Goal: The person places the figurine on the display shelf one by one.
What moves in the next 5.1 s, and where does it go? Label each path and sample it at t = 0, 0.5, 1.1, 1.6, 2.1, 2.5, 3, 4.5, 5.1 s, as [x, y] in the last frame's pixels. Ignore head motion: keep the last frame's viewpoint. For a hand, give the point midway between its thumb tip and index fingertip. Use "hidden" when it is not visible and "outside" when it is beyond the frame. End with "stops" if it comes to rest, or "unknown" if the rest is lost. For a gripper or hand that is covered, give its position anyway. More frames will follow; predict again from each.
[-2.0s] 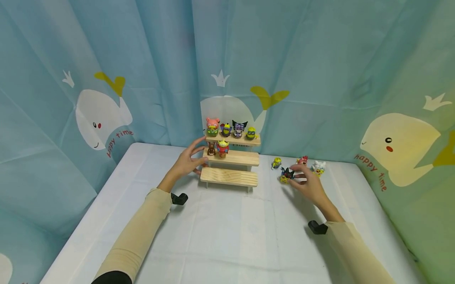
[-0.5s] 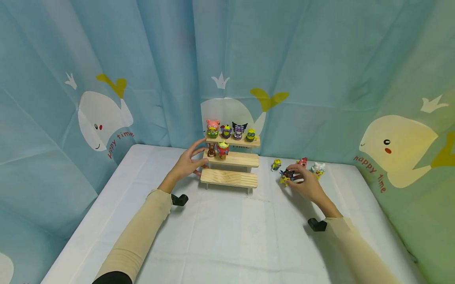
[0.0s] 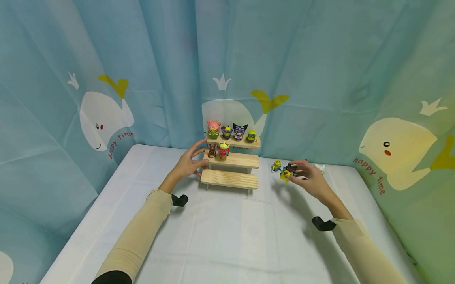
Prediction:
black-eared figurine with yellow star base: [288, 173] [295, 167] [292, 168] [273, 161] [252, 158] [242, 157] [237, 155] stops
right hand: [297, 171] [305, 165] [302, 166] [282, 160] [260, 155] [250, 153] [245, 152] [246, 154] [268, 158]

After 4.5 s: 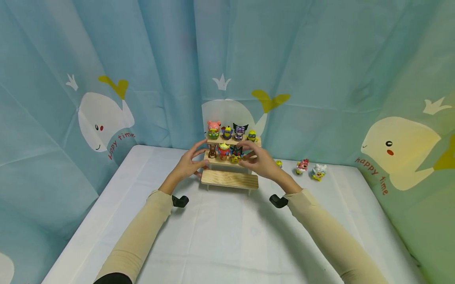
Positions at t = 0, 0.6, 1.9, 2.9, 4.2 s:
right hand: [247, 154] [269, 158] [332, 174] [333, 169] [327, 169]

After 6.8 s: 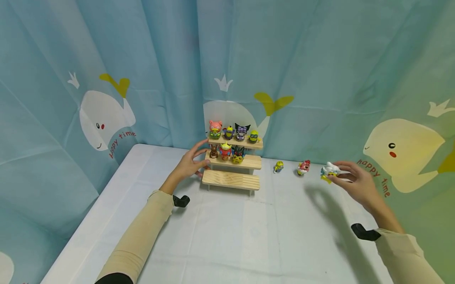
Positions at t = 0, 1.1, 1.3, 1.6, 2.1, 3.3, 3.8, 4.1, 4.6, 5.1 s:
white figurine with yellow base: [329, 172] [291, 158] [284, 158] [276, 159] [267, 157] [253, 156] stops
right hand: [340, 172] [300, 159] [293, 158] [285, 158] [275, 156] [261, 154] [261, 154] [261, 154] [276, 158] [302, 164]

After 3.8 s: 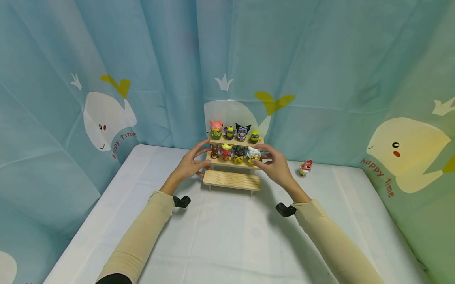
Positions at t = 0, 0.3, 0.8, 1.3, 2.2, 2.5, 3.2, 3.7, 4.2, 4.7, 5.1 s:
right hand: [262, 154] [262, 154] [277, 158] [304, 164] [322, 163] [322, 163] [317, 164] [317, 163] [316, 164] [318, 164] [320, 165]

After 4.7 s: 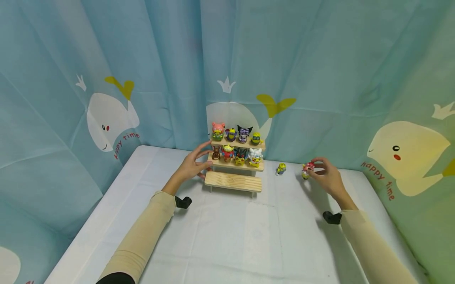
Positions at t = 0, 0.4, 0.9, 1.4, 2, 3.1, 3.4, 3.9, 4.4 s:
pink bear figurine: [308, 170] [311, 171] [308, 172] [295, 170] [270, 168] [226, 172] [223, 173] stops
right hand: [318, 166] [321, 167] [319, 169] [306, 167] [281, 165] [236, 168] [233, 169] stops

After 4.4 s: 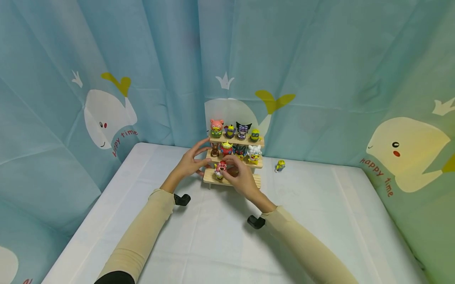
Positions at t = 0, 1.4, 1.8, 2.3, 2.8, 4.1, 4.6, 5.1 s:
right hand: [230, 165] [244, 172] [266, 173] [286, 161] [294, 160] [290, 163] stops

